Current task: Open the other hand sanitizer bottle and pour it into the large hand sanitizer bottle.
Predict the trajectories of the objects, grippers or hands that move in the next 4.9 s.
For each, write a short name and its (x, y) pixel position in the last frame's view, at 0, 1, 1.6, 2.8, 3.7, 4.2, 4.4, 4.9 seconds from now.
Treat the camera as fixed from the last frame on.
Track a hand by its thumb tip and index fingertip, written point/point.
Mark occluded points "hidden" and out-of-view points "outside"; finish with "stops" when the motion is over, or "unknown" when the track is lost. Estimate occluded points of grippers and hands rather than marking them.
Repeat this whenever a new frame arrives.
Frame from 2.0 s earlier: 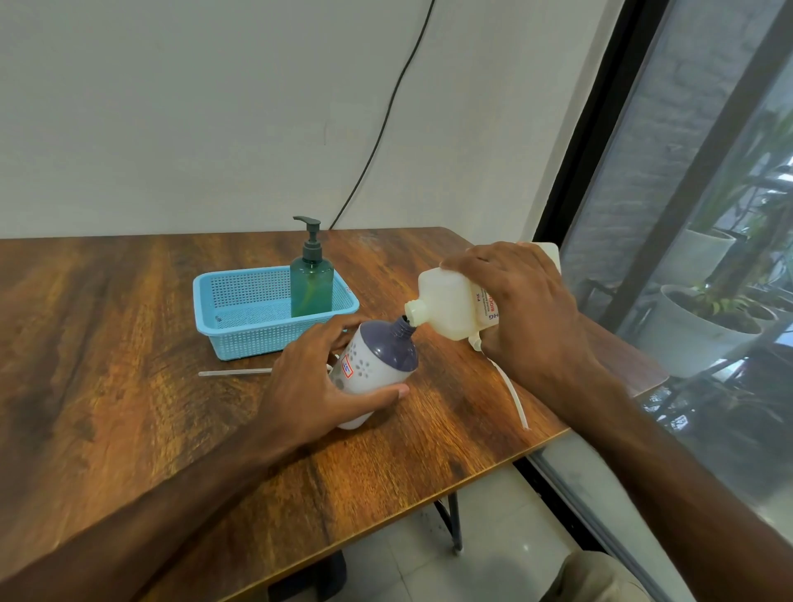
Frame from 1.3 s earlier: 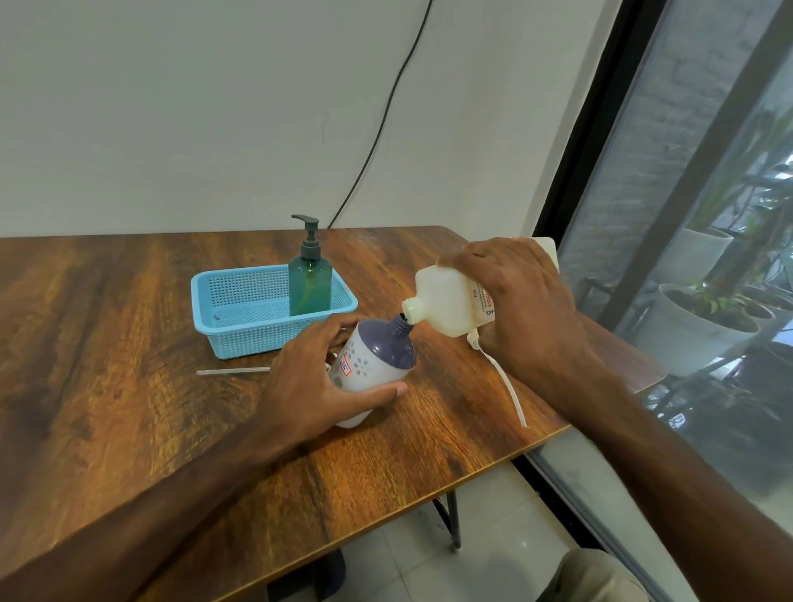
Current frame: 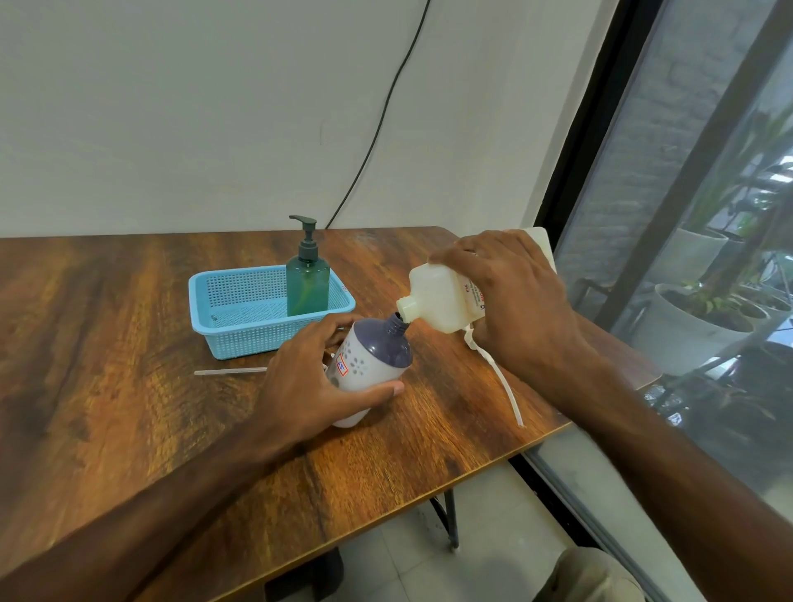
large translucent sanitizer bottle: (458, 294) (453, 290) (445, 285) (427, 279) (416, 278) (414, 278) (412, 278) (405, 279)
left hand: (401, 392)/(366, 319) (399, 392)/(364, 322) (399, 389)/(366, 323) (397, 387)/(365, 318) (392, 387)/(353, 314) (392, 388)/(351, 310) stops
right hand: (458, 326)/(439, 253) (456, 320)/(432, 251) (451, 311)/(422, 246) (430, 293)/(398, 232) (421, 289)/(389, 229) (422, 287)/(390, 234) (420, 287)/(387, 234) (419, 286)/(384, 227)

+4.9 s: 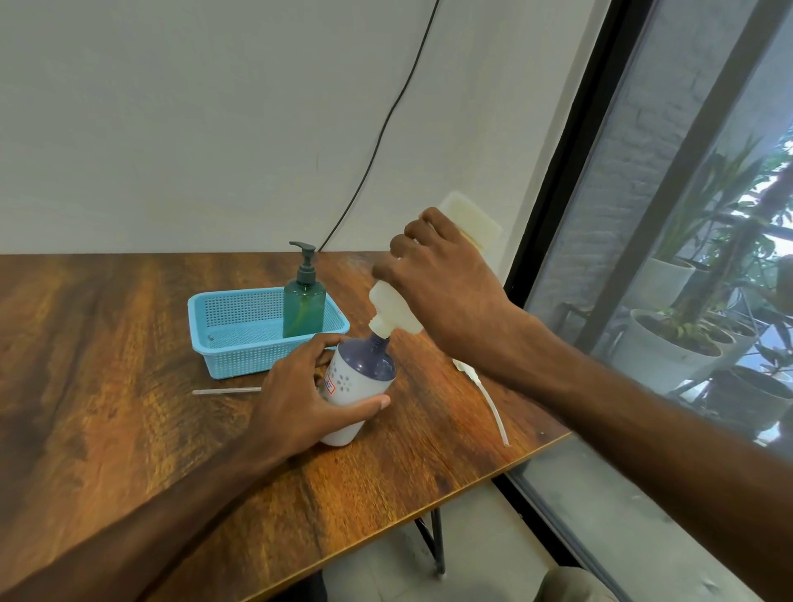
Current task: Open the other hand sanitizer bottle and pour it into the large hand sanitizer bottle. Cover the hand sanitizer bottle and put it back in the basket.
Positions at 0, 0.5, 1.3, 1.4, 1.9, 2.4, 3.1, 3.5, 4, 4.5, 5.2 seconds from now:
large translucent sanitizer bottle: (399, 304) (397, 305) (395, 305) (396, 306) (393, 305) (390, 305) (426, 316) (419, 341) (412, 338) stops
white pump with straight tube: (244, 390) (244, 390) (244, 390) (244, 390) (244, 390) (244, 390) (244, 390) (244, 390) (244, 390) (244, 390) (302, 383)
left hand: (386, 404)/(343, 331) (387, 404)/(346, 331) (386, 404)/(347, 333) (387, 404)/(349, 335) (387, 404)/(351, 335) (387, 404)/(347, 333) (387, 404)/(355, 342) (379, 398)/(343, 335) (379, 397)/(339, 335) (377, 383)/(345, 337) (311, 391)/(307, 379)
right hand: (413, 310)/(381, 256) (415, 308)/(380, 253) (409, 302)/(375, 250) (410, 303)/(376, 249) (413, 304)/(375, 251) (410, 300)/(377, 255) (432, 350)/(410, 280) (401, 355)/(436, 314) (400, 367)/(438, 332) (405, 399)/(407, 384) (388, 403)/(388, 393)

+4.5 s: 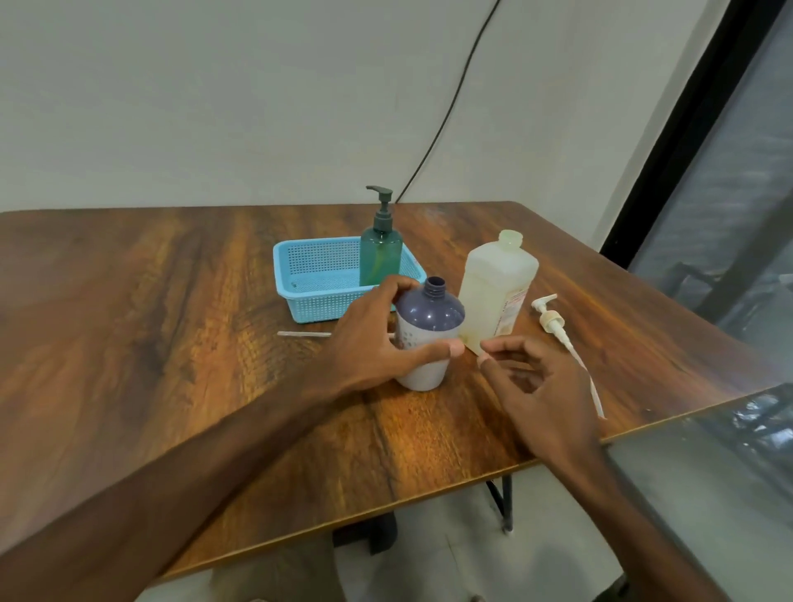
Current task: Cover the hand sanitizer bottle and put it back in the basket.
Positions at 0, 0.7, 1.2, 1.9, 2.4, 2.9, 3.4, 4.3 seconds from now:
white pump with straight tube: (317, 334) (377, 333) (381, 242) (454, 235) (454, 207) (462, 213) (438, 272) (446, 276)
left hand: (456, 339)/(423, 288) (387, 342)/(383, 330) (391, 257)/(372, 223) (457, 311)/(421, 234) (449, 347)/(429, 281) (449, 347)/(429, 280) (443, 329)/(432, 272) (445, 284)/(463, 275)
right hand: (486, 359)/(489, 342) (466, 361)/(467, 350) (475, 341)/(477, 330) (471, 226)/(485, 193) (465, 197)/(470, 161) (469, 201)/(468, 171) (425, 297)/(441, 262) (422, 340)/(441, 283)

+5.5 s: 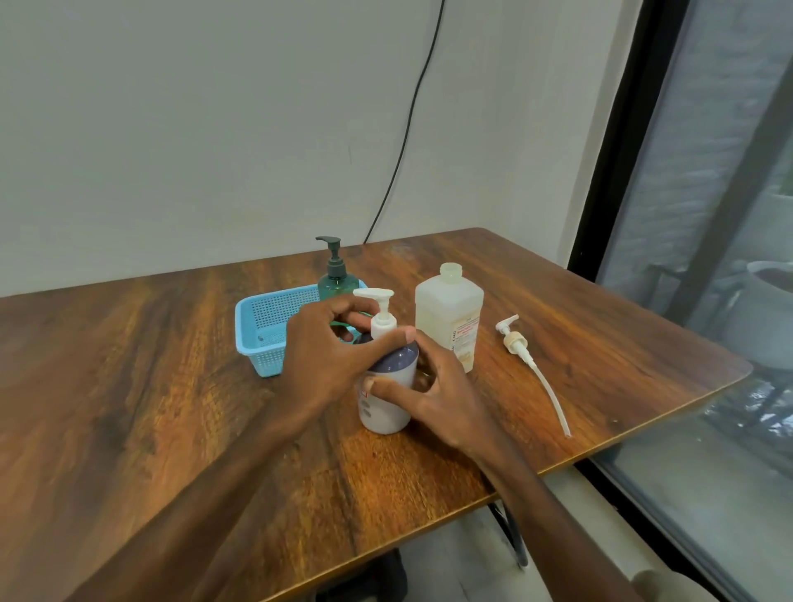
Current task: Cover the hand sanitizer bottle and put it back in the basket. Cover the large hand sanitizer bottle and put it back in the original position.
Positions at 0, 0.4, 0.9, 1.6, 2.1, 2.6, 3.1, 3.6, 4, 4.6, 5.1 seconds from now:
white and purple sanitizer bottle: (388, 379) (385, 379) (381, 379) (252, 283) (269, 308) (276, 308) stops
large translucent sanitizer bottle: (449, 319) (449, 319) (449, 319) (449, 319) (449, 319) (449, 319) (451, 317) (439, 329) (442, 335) (437, 339) (443, 342)
white pump with straight tube: (383, 318) (384, 317) (384, 320) (254, 220) (269, 264) stops
white pump with long curved tube: (529, 361) (529, 361) (529, 361) (529, 361) (529, 361) (529, 361) (542, 384) (498, 245) (463, 144) (445, 266) (455, 268)
left hand: (408, 331)/(381, 307) (398, 328)/(395, 322) (343, 314)/(343, 297) (237, 318)/(242, 301) (236, 318)/(237, 301) (265, 296)/(254, 283) (479, 334)/(431, 269) (457, 333)/(417, 277) (464, 343)/(420, 282) (465, 345)/(419, 285) (472, 350)/(429, 289)
right hand: (370, 381)/(385, 330) (369, 382)/(384, 329) (369, 383)/(390, 320) (222, 271)/(259, 238) (246, 310)/(273, 281) (403, 302)/(403, 293) (494, 331)/(506, 325) (497, 220)/(499, 184) (476, 113)/(472, 84) (435, 278)/(449, 258) (443, 287)/(463, 256)

